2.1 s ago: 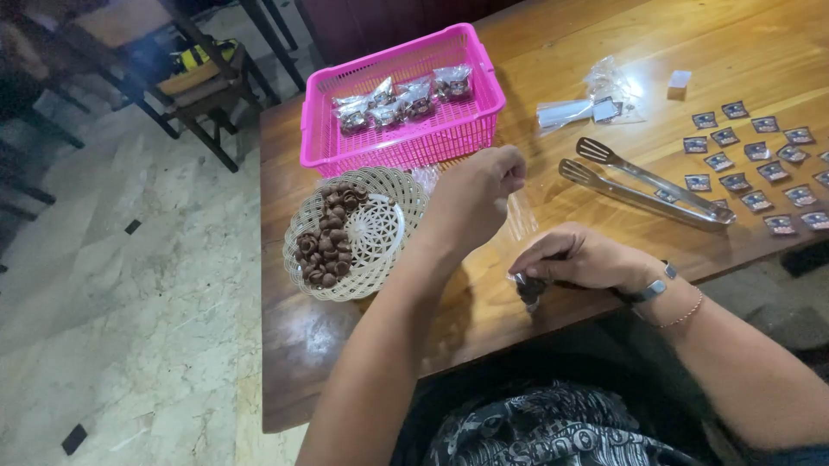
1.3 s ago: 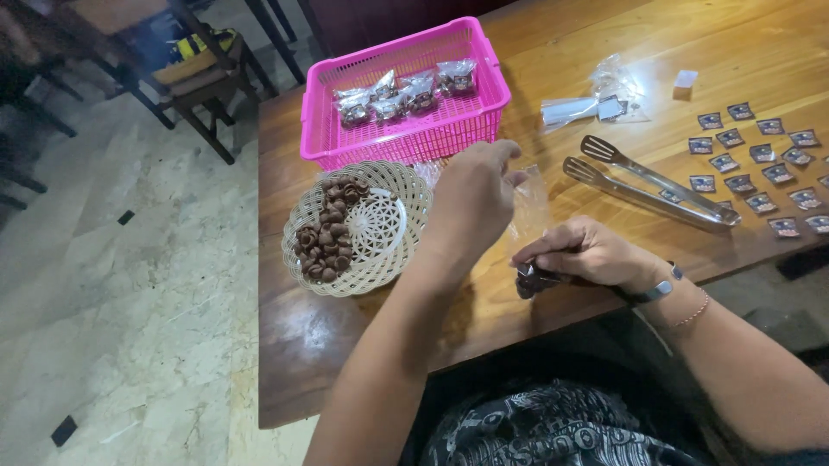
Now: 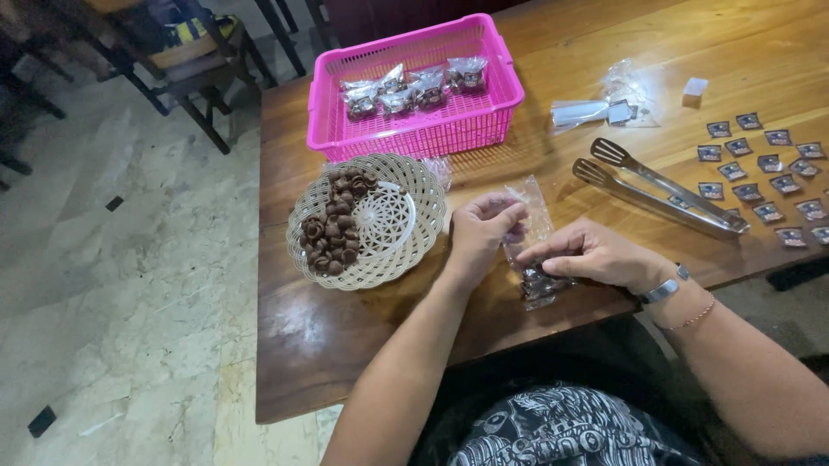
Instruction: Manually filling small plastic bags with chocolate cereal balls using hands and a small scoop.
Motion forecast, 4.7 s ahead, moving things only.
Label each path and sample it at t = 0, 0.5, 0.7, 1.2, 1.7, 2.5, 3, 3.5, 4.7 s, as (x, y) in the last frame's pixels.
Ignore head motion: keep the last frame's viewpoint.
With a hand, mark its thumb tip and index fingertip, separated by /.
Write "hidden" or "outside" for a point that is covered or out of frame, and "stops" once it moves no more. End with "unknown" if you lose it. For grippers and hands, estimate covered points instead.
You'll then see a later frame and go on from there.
left hand: (525, 205)/(520, 201) (507, 198)/(505, 198) (515, 202)/(513, 202) (501, 199)/(505, 202) (495, 197)/(499, 200) (490, 206)/(500, 193) (488, 197)/(489, 183) (520, 215)/(524, 200) (505, 220)/(490, 183)
right hand: (542, 266)/(518, 256) (548, 256)/(529, 194) (526, 215)/(533, 168) (525, 201)/(523, 197) (527, 203)/(530, 178) (515, 231)/(515, 230) (527, 236)/(514, 230) (530, 222)/(516, 214) (527, 224)/(514, 216)

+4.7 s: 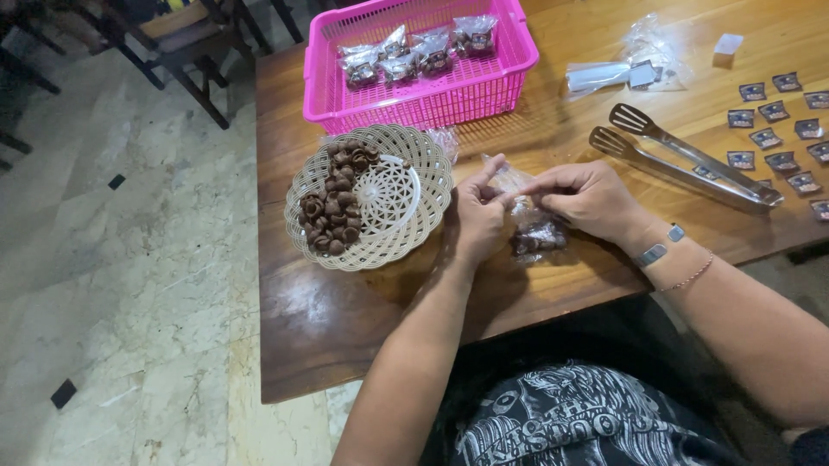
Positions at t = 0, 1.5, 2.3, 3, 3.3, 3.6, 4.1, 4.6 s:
left hand: (513, 196)/(498, 156) (526, 204)/(527, 196) (531, 200)/(528, 190) (520, 188)/(520, 181) (524, 191)/(522, 193) stops
right hand: (538, 200)/(524, 191) (540, 191)/(526, 188) (547, 192)/(537, 195) (532, 188)/(528, 161) (528, 209)/(527, 167) (525, 211)/(526, 174) (527, 206)/(526, 176) (528, 207)/(530, 180)

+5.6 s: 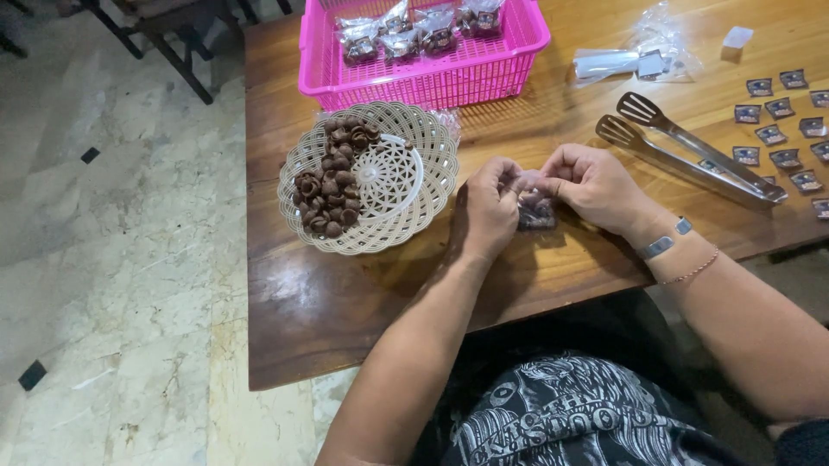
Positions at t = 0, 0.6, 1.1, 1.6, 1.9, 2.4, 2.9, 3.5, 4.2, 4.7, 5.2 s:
small dark label sticker: (747, 114) (747, 114) (747, 114) (747, 114) (747, 114) (747, 114) (747, 114) (747, 114) (664, 134) (553, 199) (549, 203)
left hand: (527, 177)/(524, 177) (538, 222)/(534, 175) (532, 205)/(531, 177) (525, 205)/(532, 186) (528, 207)/(542, 187) (539, 193)/(534, 173) (534, 197)/(533, 176) (534, 193)/(534, 177) (540, 196)/(541, 182) (539, 193)/(540, 180) (533, 191)/(536, 178)
right hand: (536, 180)/(539, 176) (549, 177)/(551, 168) (551, 193)/(539, 189) (556, 186)/(541, 179) (544, 186)/(539, 179) (536, 190)/(539, 164) (538, 185)/(543, 160) (763, 95)/(764, 97) (668, 130)/(667, 134) (556, 191)/(553, 182) (551, 194)/(553, 190)

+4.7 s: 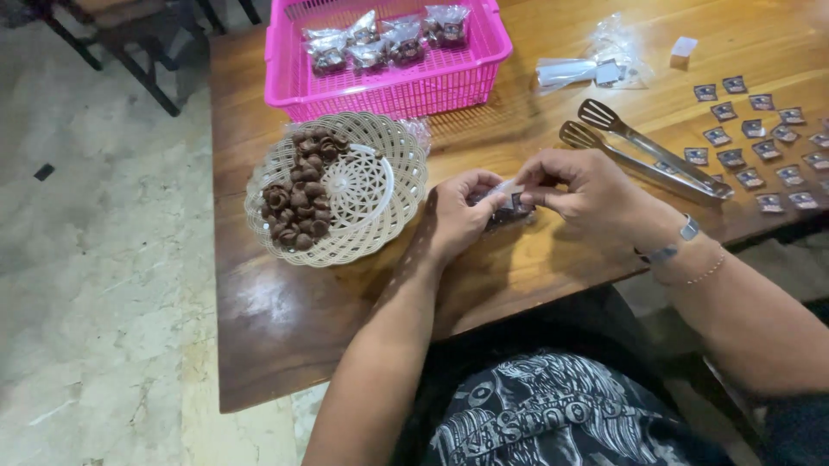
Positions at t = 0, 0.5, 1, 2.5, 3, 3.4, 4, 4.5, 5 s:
clear plastic bag of chocolate cereal: (506, 206) (499, 210) (501, 207) (516, 158) outside (436, 45) stops
left hand: (505, 197)/(505, 183) (499, 194)/(501, 182) (514, 200)/(510, 181) (526, 194)/(463, 134) (517, 228)/(530, 214) (513, 218)/(530, 204) (516, 227)/(533, 212) (518, 224)/(532, 209) (510, 263)/(539, 258)
right hand: (519, 194)/(516, 186) (515, 197)/(517, 193) (510, 205)/(512, 194) (532, 129)/(535, 124) outside outside (423, 131)/(420, 121) (411, 135)/(418, 138) (362, 117)/(354, 109)

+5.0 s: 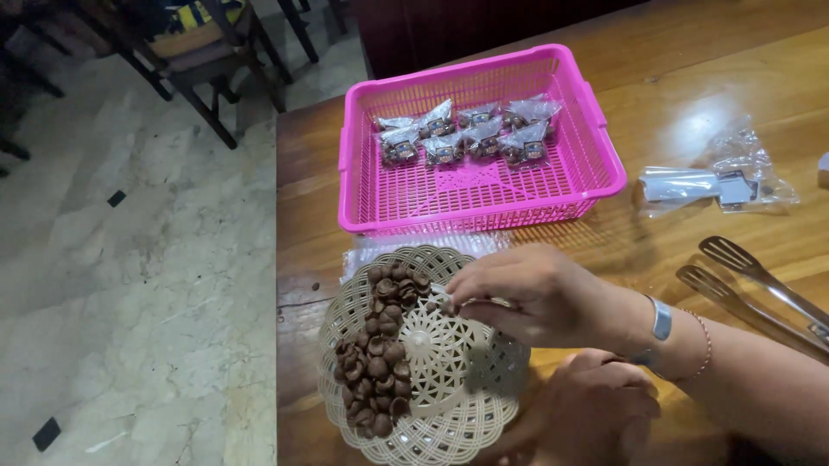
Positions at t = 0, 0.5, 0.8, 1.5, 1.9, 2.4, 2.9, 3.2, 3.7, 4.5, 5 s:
empty clear plastic bag: hidden hidden hidden (575, 232) (614, 350) (622, 316) (577, 326) (582, 320) (611, 309) (579, 332) (573, 327)
left hand: (602, 415)/(634, 400) (654, 401)/(652, 396) (630, 426)/(652, 411) (621, 391)/(605, 323) (587, 342)/(583, 329) (610, 347)/(589, 344) (597, 329)/(577, 351) (585, 343)/(569, 318) (580, 337)/(578, 324) (600, 353)/(596, 345) (601, 350)/(603, 351)
right hand: (461, 310)/(453, 302) (456, 286)/(448, 287) (477, 273)/(463, 267) (614, 238)/(604, 235) (654, 346)/(642, 340) (637, 318)/(651, 286) (595, 372)/(607, 372) (612, 350)/(610, 349) (614, 348)/(610, 359) (599, 380)/(610, 373) (607, 367)/(611, 367)

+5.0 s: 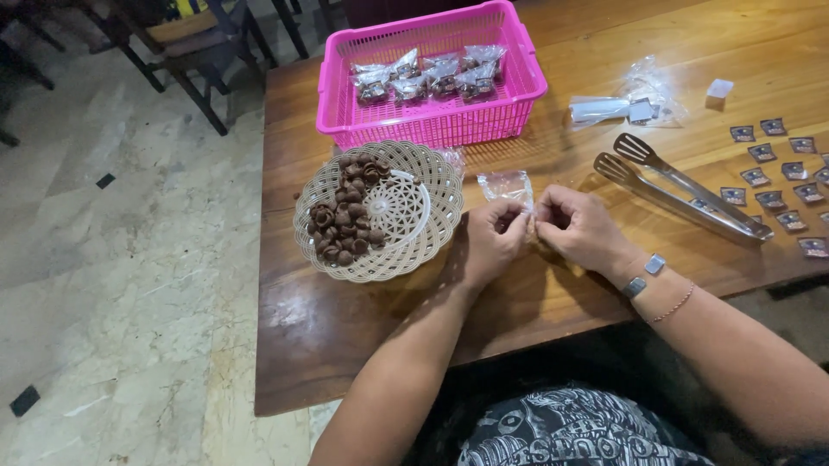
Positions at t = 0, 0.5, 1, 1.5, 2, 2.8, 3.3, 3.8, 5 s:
empty clear plastic bag: (509, 194) (517, 194) (530, 203) (519, 202) (514, 203) (527, 214) (542, 240) (571, 305) (561, 317)
left hand: (531, 213)/(532, 212) (531, 218)/(532, 223) (527, 235)/(521, 228) (513, 223)/(513, 202) (512, 227)/(510, 220) (511, 226)/(513, 217) (536, 252)/(547, 222) (539, 254)/(540, 268) (539, 284)/(544, 276)
right hand: (534, 223)/(537, 221) (543, 233)/(543, 232) (532, 246)/(542, 242) (525, 232)/(544, 227) (543, 207)/(552, 204) (534, 228)/(536, 209) (566, 254)/(567, 260) (602, 256)/(590, 267) (571, 287)/(563, 290)

